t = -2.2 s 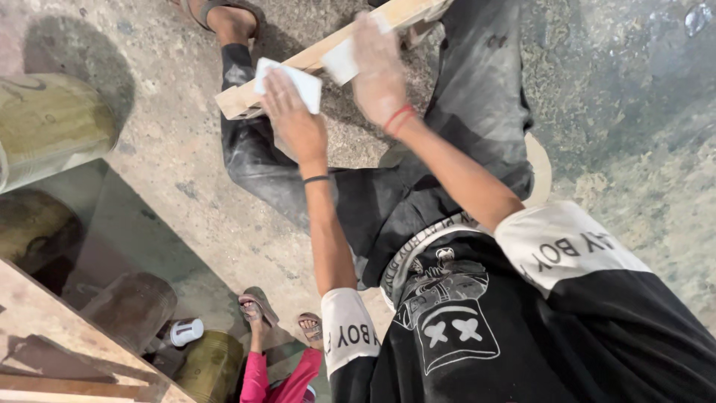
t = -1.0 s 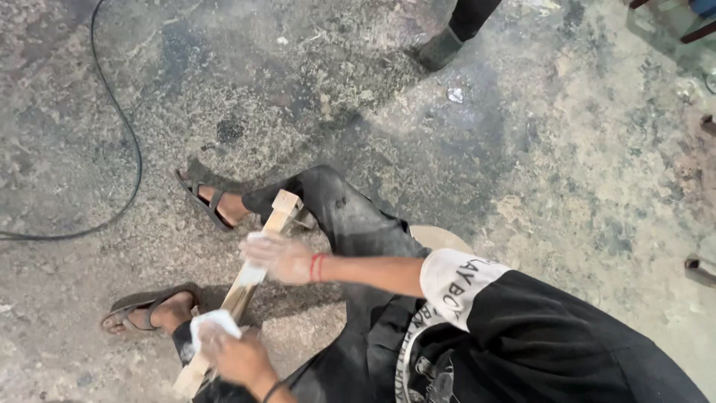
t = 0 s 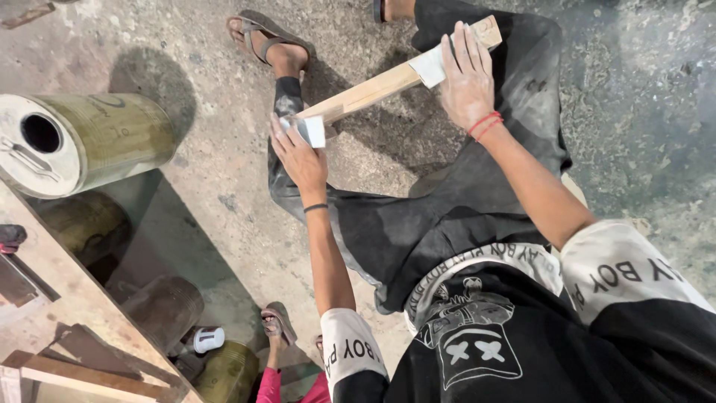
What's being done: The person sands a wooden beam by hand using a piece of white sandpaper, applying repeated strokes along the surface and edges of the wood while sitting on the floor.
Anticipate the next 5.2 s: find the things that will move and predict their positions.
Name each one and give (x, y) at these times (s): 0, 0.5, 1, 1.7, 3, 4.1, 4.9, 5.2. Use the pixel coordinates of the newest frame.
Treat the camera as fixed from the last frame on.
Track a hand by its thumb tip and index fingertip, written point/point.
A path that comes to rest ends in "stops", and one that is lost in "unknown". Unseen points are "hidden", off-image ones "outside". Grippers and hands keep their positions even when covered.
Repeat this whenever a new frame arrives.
white sandpaper strip: (304, 131) (304, 121) (323, 97) (361, 86) (324, 112) (311, 120) (330, 120) (334, 124)
folded white sandpaper: (436, 63) (467, 38) (448, 38) (393, 73) (418, 63) (436, 51) (399, 79) (430, 63)
left hand: (310, 140)/(290, 120) (310, 134)/(277, 113) (340, 113)/(307, 88) (363, 101)/(337, 74) (338, 127)/(310, 100) (320, 131)/(300, 103) (337, 124)/(311, 101) (349, 141)/(333, 101)
right hand: (448, 74)/(449, 35) (458, 62)/(471, 22) (440, 66)/(455, 25) (392, 93)/(390, 60) (424, 79)/(417, 46) (431, 78)/(423, 43) (407, 90)/(410, 55) (428, 88)/(418, 60)

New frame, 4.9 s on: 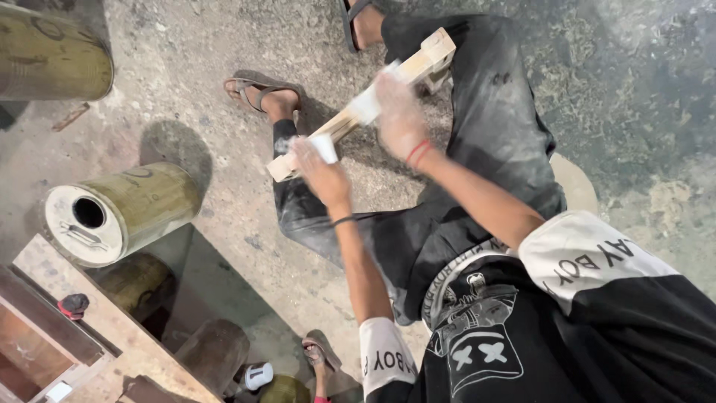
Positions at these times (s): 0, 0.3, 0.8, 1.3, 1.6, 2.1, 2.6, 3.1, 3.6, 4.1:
white sandpaper strip: (319, 149) (323, 152) (331, 135) (357, 109) (361, 108) (404, 85) (314, 149) (408, 89) (286, 192) (286, 181)
folded white sandpaper: (375, 97) (401, 76) (382, 92) (382, 76) (397, 65) (423, 61) (330, 122) (426, 72) (314, 162) (455, 64)
left hand: (327, 151)/(298, 136) (341, 165)/(317, 132) (349, 140)/(336, 116) (374, 117)/(351, 95) (381, 107)/(361, 86) (412, 92)/(388, 63) (328, 147)/(311, 130) (419, 91)/(390, 73) (299, 190)/(275, 175) (300, 185)/(265, 169)
right hand: (385, 106)/(380, 73) (404, 99)/(388, 76) (382, 118)/(370, 96) (389, 96)/(384, 66) (402, 90)/(391, 65) (413, 79)/(410, 57) (329, 146)/(322, 121) (422, 92)/(418, 75) (333, 167)/(312, 151) (459, 83)/(460, 64)

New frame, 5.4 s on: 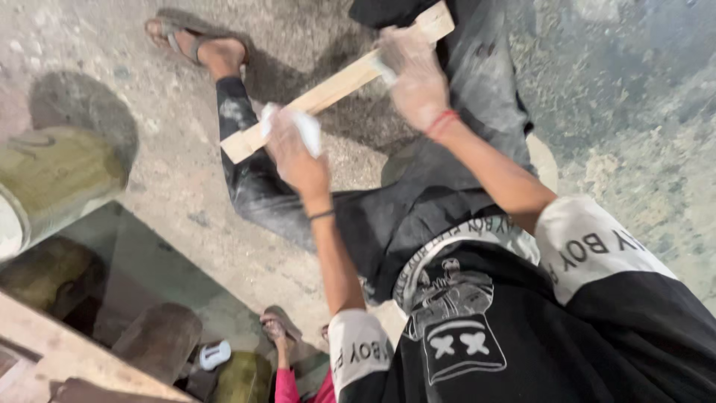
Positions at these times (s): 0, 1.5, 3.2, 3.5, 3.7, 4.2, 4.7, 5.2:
wooden beam frame: (338, 85) (338, 85) (338, 85) (338, 85) (319, 110) (312, 125) (334, 83) (278, 96)
white sandpaper strip: (295, 129) (243, 147) (327, 108) (325, 107) (346, 148) (305, 181) (303, 128) (244, 122)
folded white sandpaper: (387, 65) (417, 16) hidden hidden (315, 84) (295, 102) (341, 44) (312, 61)
left hand: (313, 144)/(283, 115) (271, 152)/(237, 126) (329, 116)/(294, 106) (341, 108)/(307, 96) (362, 157)/(344, 148) (302, 183)/(303, 178) (298, 135)/(296, 127) (236, 129)/(232, 113)
right hand: (394, 73)/(383, 47) (413, 49)/(411, 6) unknown

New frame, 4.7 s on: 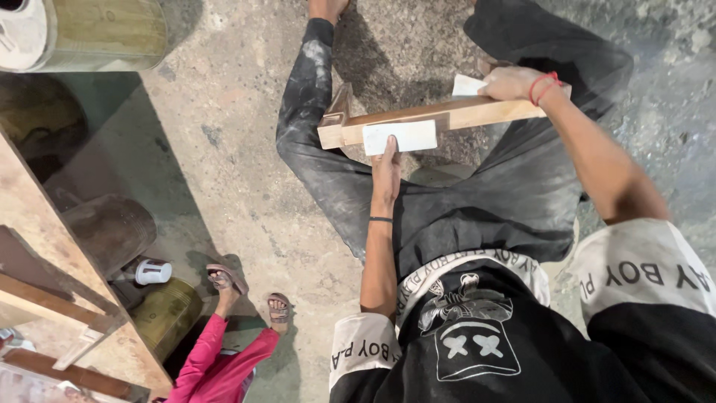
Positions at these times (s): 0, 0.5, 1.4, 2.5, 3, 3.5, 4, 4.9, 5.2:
wooden beam frame: (445, 115) (408, 101) (438, 32) (447, 76) (448, 75) (487, 116) (484, 141) (491, 151) (485, 159)
white sandpaper strip: (399, 138) (367, 105) (464, 177) (444, 39) (390, 77) (405, 143) (403, 175) (415, 182) (417, 181)
folded white sandpaper: (470, 86) (459, 90) (468, 51) (485, 75) (517, 34) (514, 58) (502, 86) (549, 85) (545, 110)
left hand: (392, 141)/(392, 133) (358, 107)/(361, 90) (455, 172)/(457, 154) (439, 46)/(437, 26) (382, 83)/(380, 65) (397, 144)/(399, 128) (397, 173)/(392, 150) (407, 183)/(402, 163) (410, 178)/(406, 166)
right hand: (481, 95)/(487, 100) (470, 105)/(470, 119) (467, 64)/(444, 70) (479, 95)/(469, 90) (518, 71)/(515, 70) (528, 79)/(532, 77) (528, 107)/(528, 102) (558, 104)/(558, 112) (548, 127)/(550, 142)

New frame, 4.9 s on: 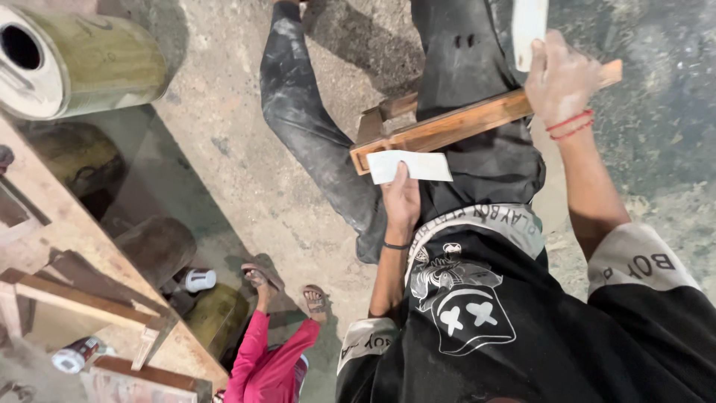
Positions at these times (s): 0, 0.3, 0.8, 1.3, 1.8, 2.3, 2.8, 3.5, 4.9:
wooden beam frame: (481, 118) (476, 128) (461, 116) (451, 130) (432, 146) (293, 221) (423, 160) (437, 136) (433, 150)
white sandpaper strip: (408, 167) (410, 166) (434, 149) (505, 221) (523, 295) (393, 278) (357, 237) (359, 198) (283, 205)
folded white sandpaper: (529, 31) (531, 59) (544, 57) (648, 62) (605, 29) (427, 49) (444, 88) (469, 65) (515, 67)
left hand: (400, 169)/(391, 150) (402, 164)/(396, 152) (420, 148)/(416, 137) (492, 219)/(497, 198) (516, 305)/(518, 276) (374, 281)/(358, 272) (354, 238)/(341, 217) (354, 201)/(345, 187) (279, 213)/(286, 208)
right hand: (543, 49)/(546, 58) (538, 78)/(544, 93) (553, 88)/(545, 94) (614, 103)/(604, 91) (523, 125)/(524, 105) (429, 98)/(425, 104) (468, 111)/(489, 123) (488, 103)/(504, 113) (518, 90)/(518, 90)

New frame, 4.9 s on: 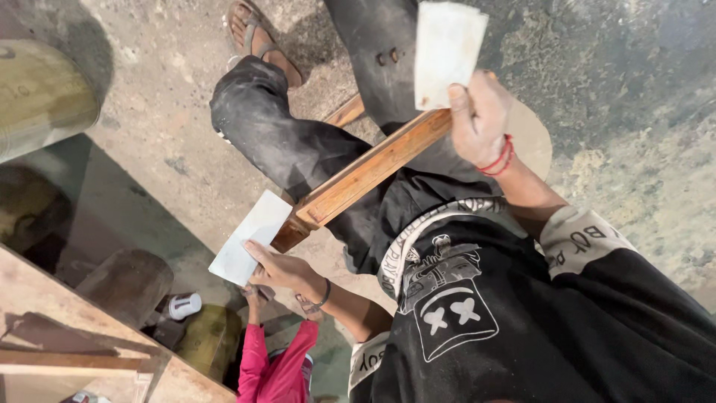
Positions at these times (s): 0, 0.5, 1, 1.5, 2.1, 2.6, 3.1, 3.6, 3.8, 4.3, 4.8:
wooden beam frame: (383, 162) (396, 157) (396, 156) (385, 161) (385, 161) (387, 169) (396, 156) (399, 156) (396, 160) (400, 154) (401, 154)
white sandpaper strip: (251, 237) (288, 221) (317, 203) (344, 200) (484, 129) (454, 117) (413, 149) (355, 187) (478, 97) (474, 103) (423, 130)
folded white sandpaper: (447, 56) (413, 61) (396, 77) (307, 99) (307, 99) (307, 99) (307, 99) hidden hidden hidden hidden
left hand: (248, 247)/(255, 240) (283, 227)/(291, 222) (312, 208)/(313, 205) (338, 200)/(328, 189) (372, 208)/(331, 185) (336, 211)/(287, 192) (330, 218)/(280, 199) (326, 218)/(290, 204) (331, 217)/(292, 204) stops
right hand: (453, 88)/(453, 84) (443, 62)/(438, 25) (432, 73)/(428, 39) (399, 140)/(390, 116) (494, 138)/(488, 137) (435, 157)/(428, 127) (392, 205)/(391, 156) (356, 248)/(345, 186) (413, 181)/(447, 105) (414, 178)/(440, 107) (394, 201)/(401, 137)

